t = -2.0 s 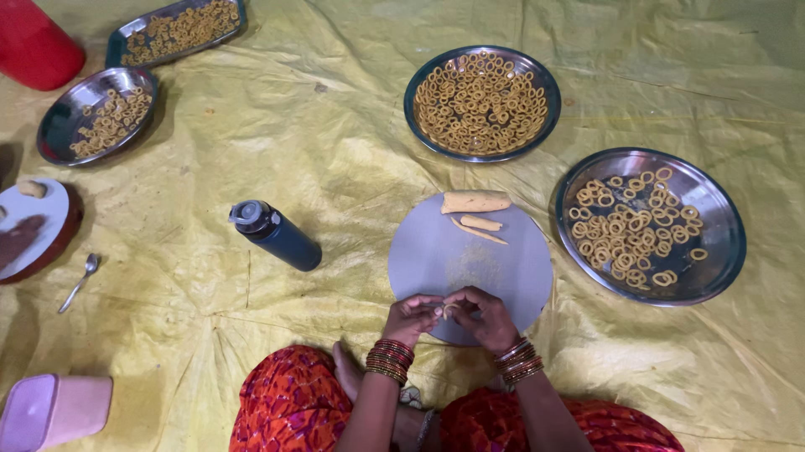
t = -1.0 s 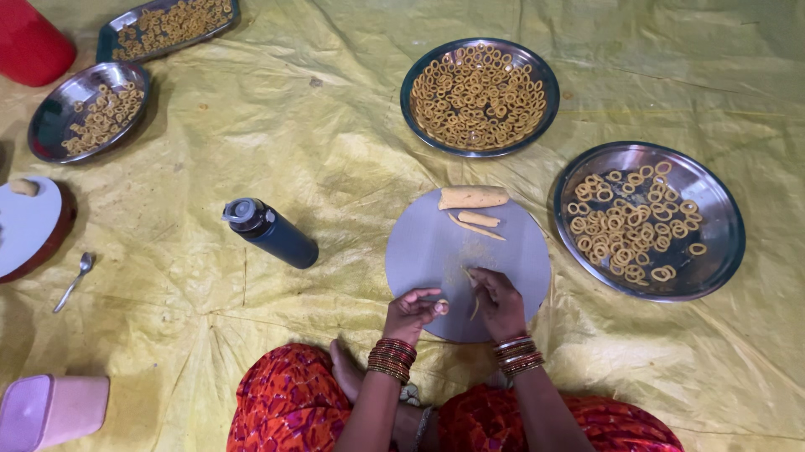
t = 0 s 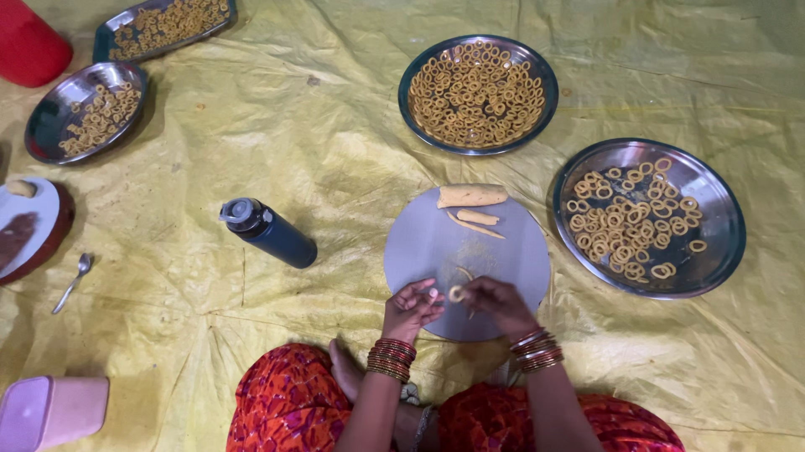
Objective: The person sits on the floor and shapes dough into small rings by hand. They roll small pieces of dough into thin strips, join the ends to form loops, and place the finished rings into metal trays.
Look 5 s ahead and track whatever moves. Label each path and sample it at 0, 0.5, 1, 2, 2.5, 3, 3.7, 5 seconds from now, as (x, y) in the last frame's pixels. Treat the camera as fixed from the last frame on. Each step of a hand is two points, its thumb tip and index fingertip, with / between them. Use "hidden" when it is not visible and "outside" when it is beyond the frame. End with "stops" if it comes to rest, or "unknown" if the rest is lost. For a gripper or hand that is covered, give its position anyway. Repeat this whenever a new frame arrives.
thin dough strip for a ring: (467, 274) (473, 292) (456, 294) (443, 290) (449, 293) (448, 303) (450, 298) hidden
left hand: (434, 296)/(434, 283) (457, 273)/(464, 269) (453, 292)/(452, 283) (444, 290)/(438, 276) (450, 300)/(445, 283) (451, 304)/(450, 288) (445, 300)/(445, 284) (443, 301)/(440, 290)
right hand: (469, 295)/(463, 293) (523, 270)/(517, 264) (455, 304)/(457, 301) (452, 305)/(449, 292) (462, 304)/(457, 282) (470, 288)/(466, 278) (470, 285)/(459, 284) (485, 295)/(483, 293)

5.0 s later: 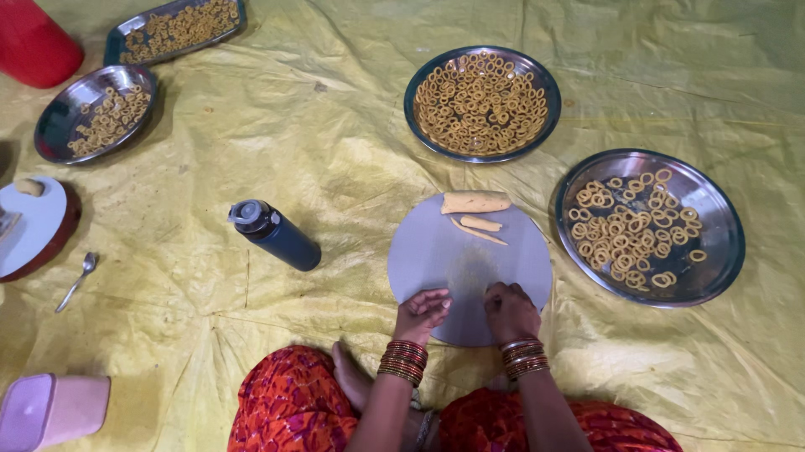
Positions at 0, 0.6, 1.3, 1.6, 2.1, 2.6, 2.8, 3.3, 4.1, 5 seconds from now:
left hand: (448, 305)/(445, 294) (447, 315)/(454, 299) (455, 301)/(455, 289) (455, 300)/(453, 285) (458, 301)/(453, 284) (458, 303)/(455, 288) (455, 299)/(451, 283) (452, 298)/(441, 272) (453, 304)/(438, 274) (449, 305)/(436, 277)
right hand: (491, 300)/(488, 297) (475, 299)/(468, 295) (480, 301)/(471, 292) (471, 297)/(464, 301) (468, 302)/(463, 303) (469, 299)/(465, 304) (469, 298)/(464, 305) (470, 296)/(458, 302) (468, 304)/(461, 295) (469, 307)/(461, 296)

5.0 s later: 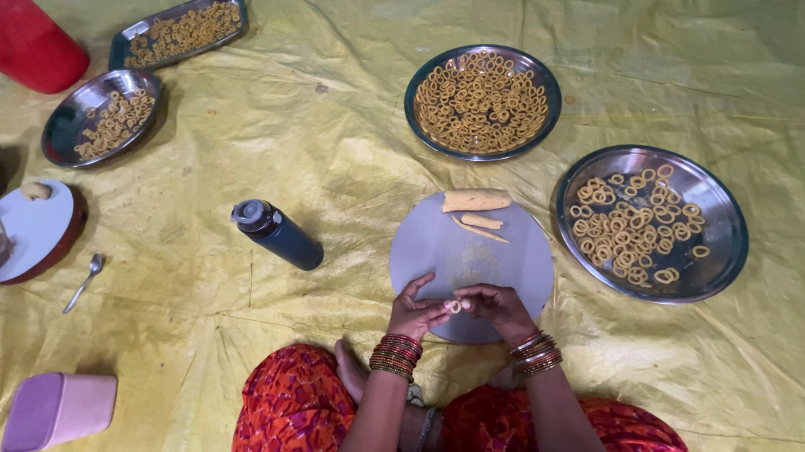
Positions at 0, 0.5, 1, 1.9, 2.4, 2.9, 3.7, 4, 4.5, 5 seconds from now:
long thin dough strip: (478, 231) (478, 231) (478, 231) (478, 231) (478, 231) (472, 256) (478, 301) (478, 301) (478, 301) (466, 285)
left hand: (446, 304)/(433, 276) (447, 305)/(437, 281) (448, 305)/(434, 276) (469, 259)/(476, 244) (463, 282)/(463, 261) (466, 342)/(437, 277) (456, 357)/(434, 287) (462, 352)/(435, 289) (468, 330)/(431, 284) (530, 272)/(498, 221)
right hand: (465, 305)/(458, 294) (465, 304)/(459, 298) (463, 303)/(456, 299) (560, 280)/(574, 264) (546, 281)/(548, 265) (473, 278)/(521, 249) (461, 370)/(487, 326) (478, 342)/(485, 318) (561, 266)/(558, 255) (561, 257)/(554, 247)

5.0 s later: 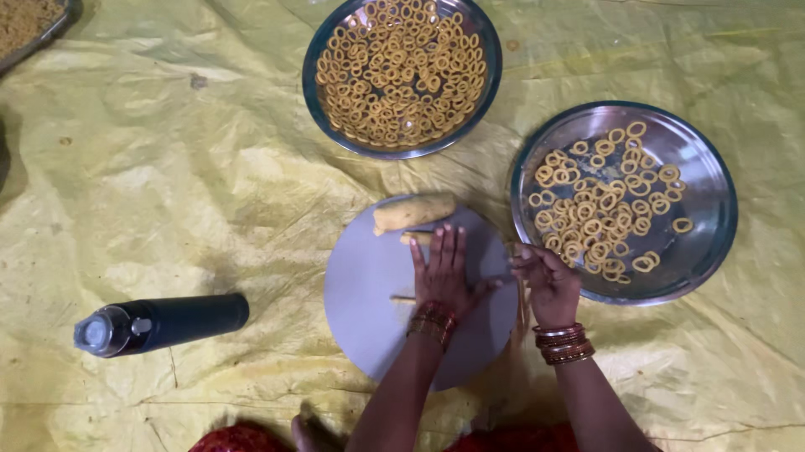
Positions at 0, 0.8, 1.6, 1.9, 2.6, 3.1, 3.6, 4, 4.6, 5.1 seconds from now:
long thin dough strip: (430, 300) (444, 311) (441, 305) (439, 325) (445, 310) (437, 329) (447, 302) (446, 308) (438, 348) (435, 328)
left hand: (499, 282)/(458, 226) (517, 325)/(471, 259) (482, 334)/(433, 274) (479, 381)/(436, 311) (488, 360)/(448, 294) (476, 401)/(447, 327) (505, 337)/(469, 276) (501, 349)/(469, 286) (467, 394)/(430, 327) (452, 354)/(415, 294)
right hand: (533, 259)/(524, 247) (539, 248)/(530, 242) (547, 245)/(528, 244) (538, 244)/(520, 246) (525, 253)/(513, 252) (519, 256)/(507, 253) stops

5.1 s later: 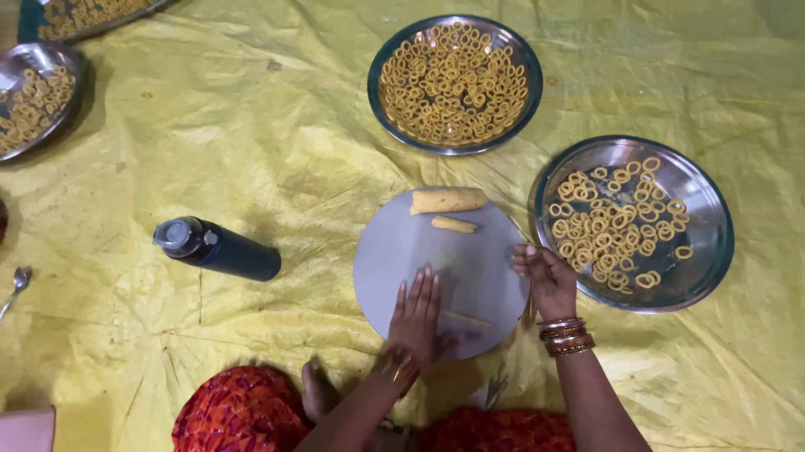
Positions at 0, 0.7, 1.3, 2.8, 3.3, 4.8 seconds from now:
long thin dough strip: (444, 314) (442, 312) (444, 293) (437, 299) (439, 275) (432, 268)
left hand: (458, 337)/(430, 277) (460, 329)/(429, 276) (462, 288)/(426, 243) (448, 315)/(411, 265) (447, 266)/(410, 221) (473, 274)/(437, 226)

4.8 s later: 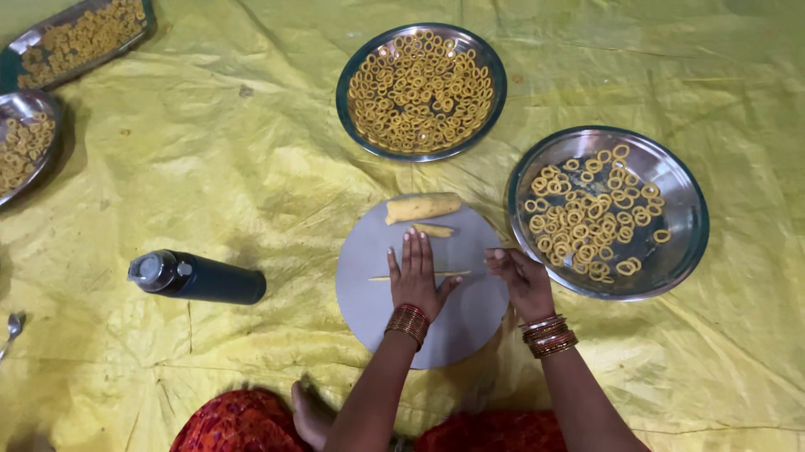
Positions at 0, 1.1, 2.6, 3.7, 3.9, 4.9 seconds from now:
long thin dough strip: (419, 275) (423, 330) (420, 335) (423, 290) (423, 311) (426, 343)
left hand: (460, 277)/(421, 233) (499, 360)/(457, 300) (449, 353)/(414, 297) (458, 257)/(425, 216) (465, 317)/(430, 266) (439, 351)/(403, 297)
right hand: (504, 260)/(493, 254) (526, 243)/(515, 242) (514, 253)/(504, 249) (504, 266)/(495, 259) (503, 267)/(491, 258) (498, 269)/(486, 260)

